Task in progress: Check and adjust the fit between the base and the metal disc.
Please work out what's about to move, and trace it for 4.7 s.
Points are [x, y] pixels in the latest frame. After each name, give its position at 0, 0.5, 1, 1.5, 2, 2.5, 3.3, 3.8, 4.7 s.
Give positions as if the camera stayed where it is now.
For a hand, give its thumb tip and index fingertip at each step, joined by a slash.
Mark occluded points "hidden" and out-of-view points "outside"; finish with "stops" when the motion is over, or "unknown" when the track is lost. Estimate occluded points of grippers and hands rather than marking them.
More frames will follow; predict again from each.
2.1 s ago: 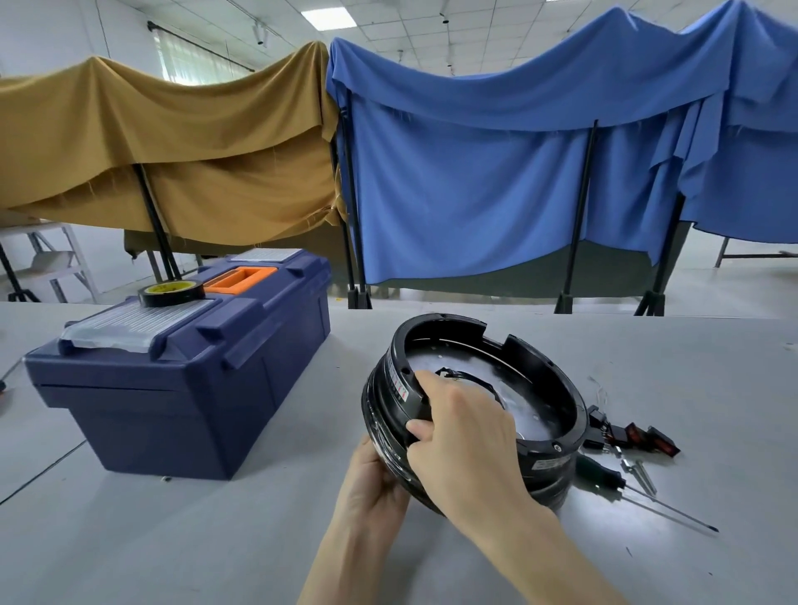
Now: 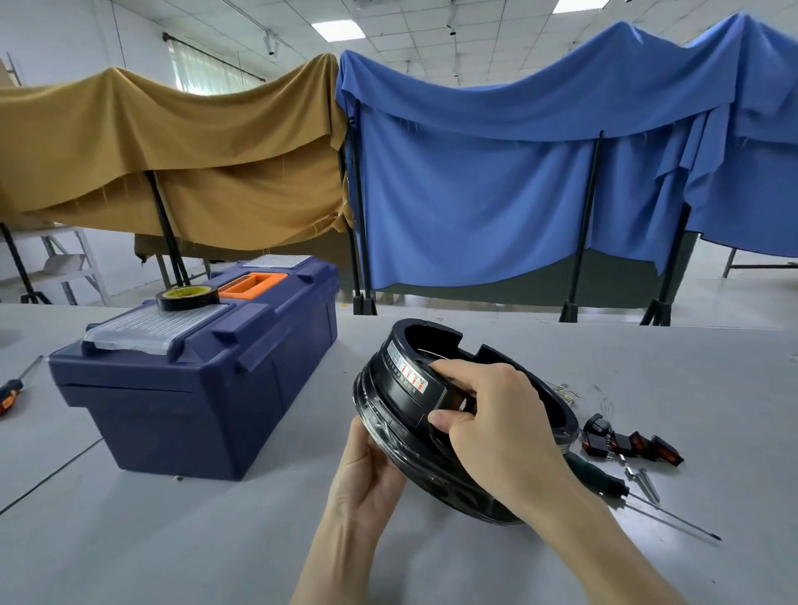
black round plastic base: [464, 409] [462, 409] [465, 407] [538, 360] [640, 387] [647, 437] [573, 396] [563, 324] [520, 334]
perforated metal disc: [443, 443] [443, 447] [444, 444] [514, 387] [509, 364] [508, 384] [477, 363] [494, 314] [462, 340]
right hand: [428, 415]/[420, 376] [438, 409]/[427, 377] [443, 408]/[425, 367] [537, 349]/[529, 309] [615, 305]/[588, 317] [618, 308]/[559, 341] [586, 268]/[540, 319] [607, 266]/[558, 355] [492, 300]/[473, 327]

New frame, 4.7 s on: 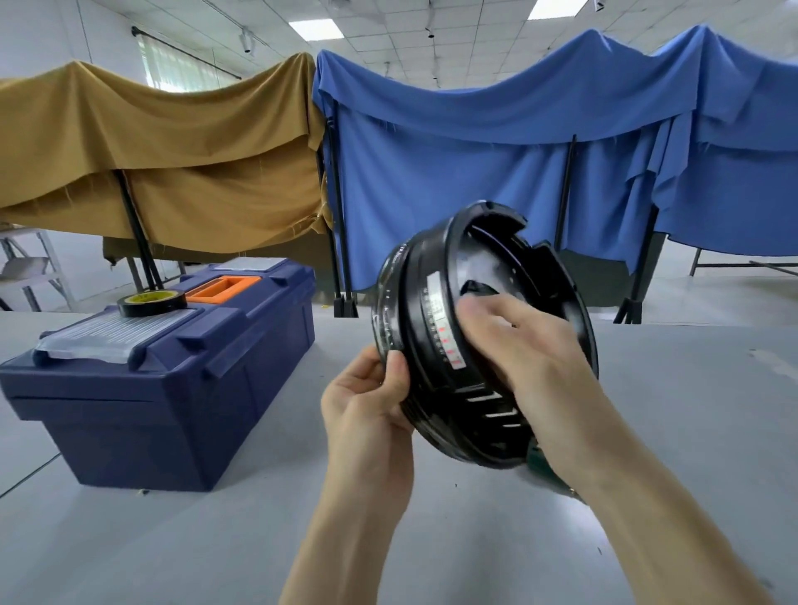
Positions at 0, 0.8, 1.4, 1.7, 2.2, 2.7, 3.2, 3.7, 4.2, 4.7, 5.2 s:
black round plastic base: [486, 337] [475, 327] [476, 299] [469, 310] [477, 311] [470, 320] [467, 343] [480, 349] [486, 409] [491, 461] [510, 502]
perforated metal disc: [430, 343] [457, 314] [460, 301] [455, 310] [461, 312] [453, 316] [452, 326] [439, 360] [424, 329] [449, 386] [458, 436]
left hand: [413, 356]/[428, 346] [376, 373]/[415, 364] [401, 386]/[412, 372] [381, 373]/[412, 370] [400, 377]/[431, 370] [393, 377]/[426, 374] [409, 359]/[432, 351] [447, 329]/[463, 331] [560, 378]/[541, 314] [415, 334]/[333, 283] [364, 371]/[376, 407]
right hand: [456, 304]/[440, 330] [387, 387]/[400, 375] [394, 383]/[393, 371] [396, 385]/[392, 371] [407, 384]/[405, 370] [397, 390]/[394, 375] [421, 373]/[421, 352] [480, 343]/[472, 318] [533, 347]/[488, 329] [546, 360]/[535, 378] [554, 374]/[530, 414]

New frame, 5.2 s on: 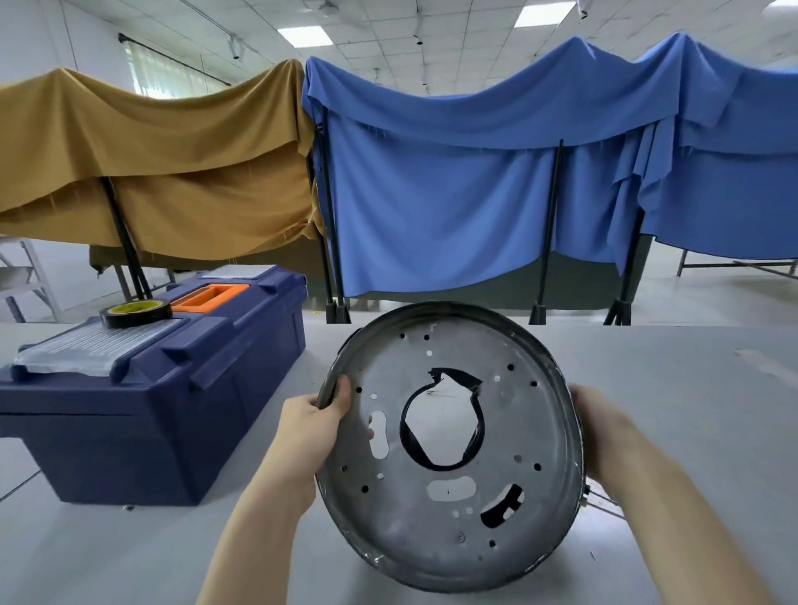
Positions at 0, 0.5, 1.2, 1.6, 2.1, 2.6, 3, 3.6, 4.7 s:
black round plastic base: [501, 509] [470, 477] [590, 478] [403, 521] [446, 360] [418, 351] [407, 358] [419, 367] [429, 335]
perforated metal disc: [449, 443] [468, 479] [476, 457] [476, 445] [500, 362] [411, 348] [401, 355] [409, 365] [475, 322]
left hand: [353, 379]/[366, 415] [409, 362]/[410, 373] [344, 366]/[401, 370] [387, 364]/[418, 373] [435, 328]/[409, 268] [518, 399]/[479, 318] [508, 437]/[471, 365] [508, 425]/[476, 336] [458, 350]/[463, 333]
right hand: [544, 378]/[520, 419] [517, 388]/[501, 390] [535, 389]/[513, 404] [513, 377]/[510, 394] [485, 307]/[450, 287] [519, 342]/[487, 332] [511, 346]/[471, 341] [504, 351]/[479, 347] [474, 366]/[471, 359]

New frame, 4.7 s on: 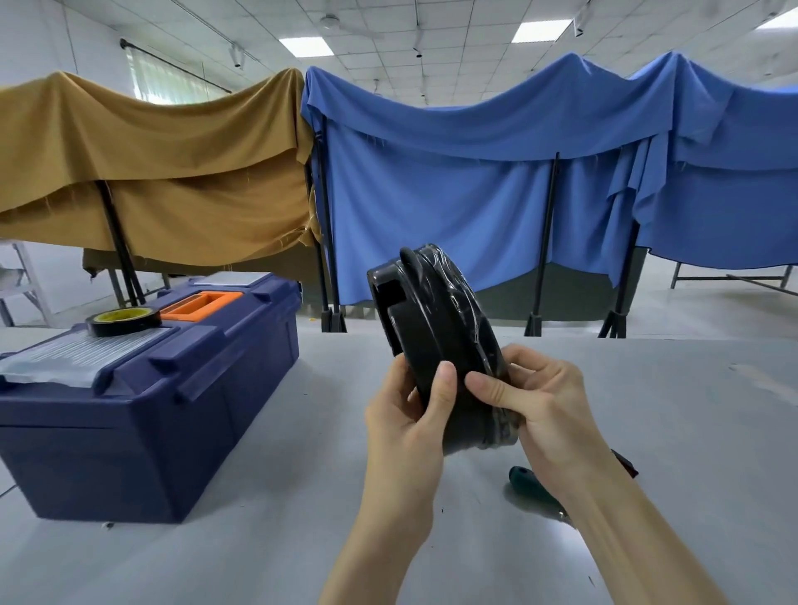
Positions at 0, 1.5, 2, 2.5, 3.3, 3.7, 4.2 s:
black round plastic base: [424, 349] [338, 415] [340, 435] [358, 390] [404, 420] [405, 417] [411, 417]
perforated metal disc: [471, 337] [355, 357] [361, 364] [377, 372] [425, 404] [432, 401] [439, 404]
long silver screw: [372, 496] [372, 496] hidden hidden [366, 452] [368, 449] [371, 445]
left hand: [454, 365]/[459, 348] [302, 371]/[320, 359] [299, 392]/[323, 374] [298, 407]/[335, 380] [357, 428]/[386, 413] [367, 437]/[389, 414] [366, 432]/[388, 417]
right hand: [470, 382]/[467, 374] [429, 481]/[427, 489] [383, 505]/[382, 509] [499, 437]/[489, 429] [374, 441]/[377, 442] [366, 445]/[369, 448] [374, 423]/[384, 436]

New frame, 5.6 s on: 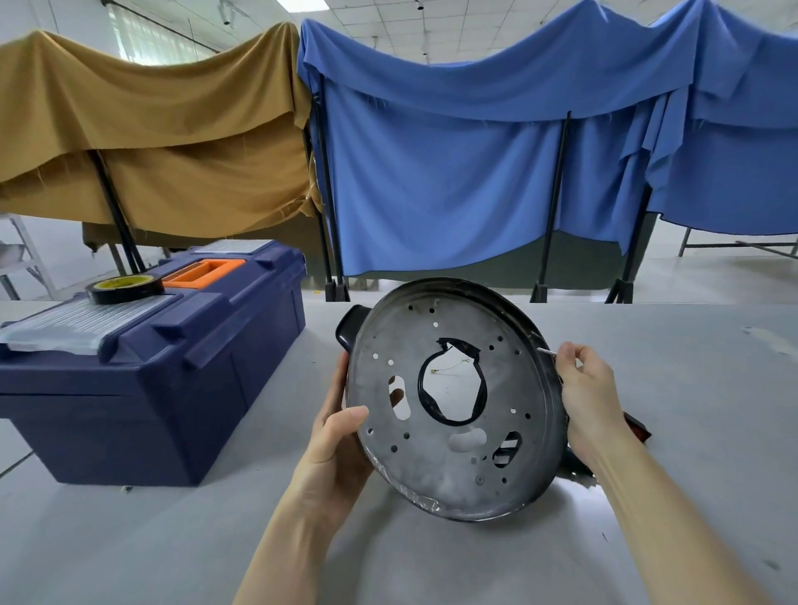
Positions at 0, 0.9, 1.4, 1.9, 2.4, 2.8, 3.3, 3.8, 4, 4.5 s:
black round plastic base: [446, 399] [442, 398] [433, 401] [411, 390] [416, 390] [421, 390] [424, 391] [422, 389] [419, 387] [411, 407]
perforated metal disc: [456, 399] [448, 401] [439, 401] [419, 388] [424, 389] [430, 390] [432, 391] [428, 389] [424, 387] [416, 406]
long silver screw: [549, 353] [540, 347] [539, 341] [501, 334] [501, 335] hidden hidden hidden hidden hidden
left hand: [378, 416]/[371, 349] [385, 406]/[366, 361] [376, 418]/[358, 368] [364, 412]/[338, 364] [366, 409]/[333, 357] [370, 408]/[339, 354] [371, 407]/[337, 349] [367, 405]/[332, 351] [368, 403]/[328, 350] [352, 424]/[333, 378]
right hand: [561, 339]/[545, 353] [560, 335]/[550, 345] [563, 333]/[554, 341] [510, 339]/[513, 338] [511, 344]/[510, 342] [510, 326]/[511, 331] [522, 367]/[517, 340] [505, 354]/[503, 328] [491, 365]/[494, 323] [501, 336]/[486, 346]

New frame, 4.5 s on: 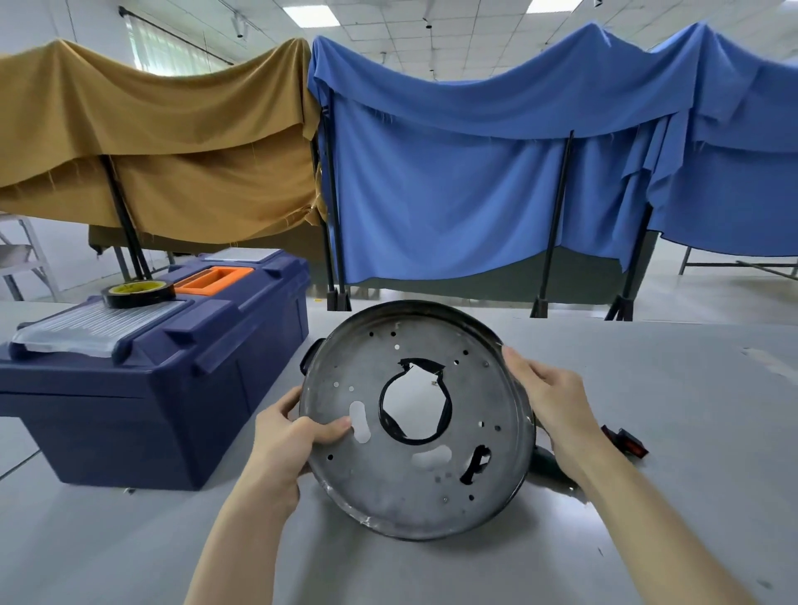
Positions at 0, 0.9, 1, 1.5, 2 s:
black round plastic base: [411, 419] [451, 482] [446, 486] [415, 489] [415, 452]
perforated metal disc: [416, 418] [437, 428] [435, 431] [418, 431] [395, 401]
left hand: [353, 434]/[336, 388] [384, 370]/[333, 336] [464, 400]/[420, 340] [531, 496]/[514, 442] [451, 485]/[464, 431]
right hand: [501, 351]/[487, 360] [518, 414]/[517, 413] [516, 418]/[517, 410] [508, 382]/[503, 412] [493, 433]/[487, 434]

